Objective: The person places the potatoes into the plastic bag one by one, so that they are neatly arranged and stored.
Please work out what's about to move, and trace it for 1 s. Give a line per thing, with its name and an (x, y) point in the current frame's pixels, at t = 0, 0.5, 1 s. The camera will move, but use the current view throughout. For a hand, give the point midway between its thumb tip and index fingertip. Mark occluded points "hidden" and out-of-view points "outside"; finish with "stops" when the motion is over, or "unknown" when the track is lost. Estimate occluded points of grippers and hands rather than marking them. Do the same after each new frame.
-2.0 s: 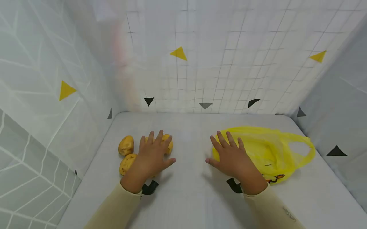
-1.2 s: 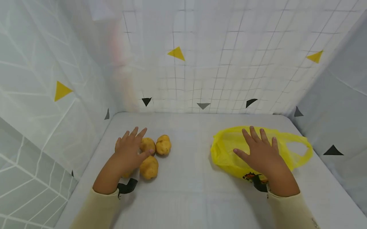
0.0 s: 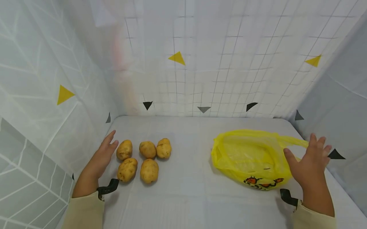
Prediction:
left hand: (120, 135) (120, 140) (125, 142)
right hand: (303, 143) (313, 148) (314, 151)

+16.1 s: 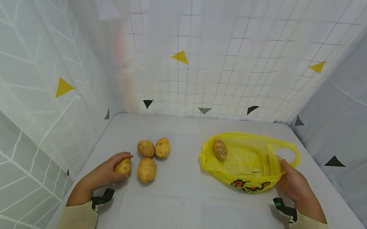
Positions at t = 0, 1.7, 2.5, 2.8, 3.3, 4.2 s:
speckled yellow potato: (123, 167) (126, 160) (141, 153) (149, 152) (167, 149) (193, 150)
left hand: (135, 166) (136, 157) (150, 151) (159, 148) (178, 146) (206, 148)

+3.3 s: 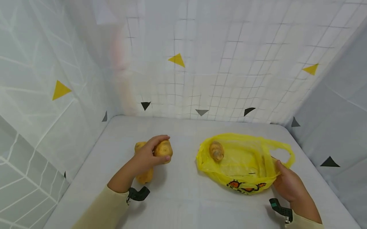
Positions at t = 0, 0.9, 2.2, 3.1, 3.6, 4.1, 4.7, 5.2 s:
speckled yellow potato: (163, 151) (189, 151) (215, 156) (214, 162) (215, 166) (215, 166) (214, 164) (211, 163)
left hand: (174, 147) (201, 150) (226, 156) (225, 162) (226, 164) (226, 166) (222, 162) (204, 149)
right hand: (277, 158) (276, 157) (275, 157) (276, 157) (275, 157) (276, 157) (282, 153) (311, 151)

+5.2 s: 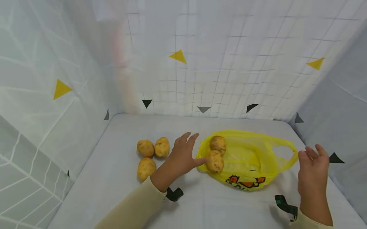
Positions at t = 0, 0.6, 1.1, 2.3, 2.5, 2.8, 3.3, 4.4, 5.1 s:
large yellow potato: (146, 169) (146, 169) (146, 169) (147, 168) (146, 168) (146, 167) (149, 161) (195, 144) (214, 141)
left hand: (206, 147) (167, 139) (149, 144) (155, 167) (155, 167) (154, 166) (157, 159) (202, 143) (222, 139)
right hand: (315, 148) (258, 154) (237, 169) (233, 181) (232, 181) (233, 181) (233, 183) (245, 164) (279, 153)

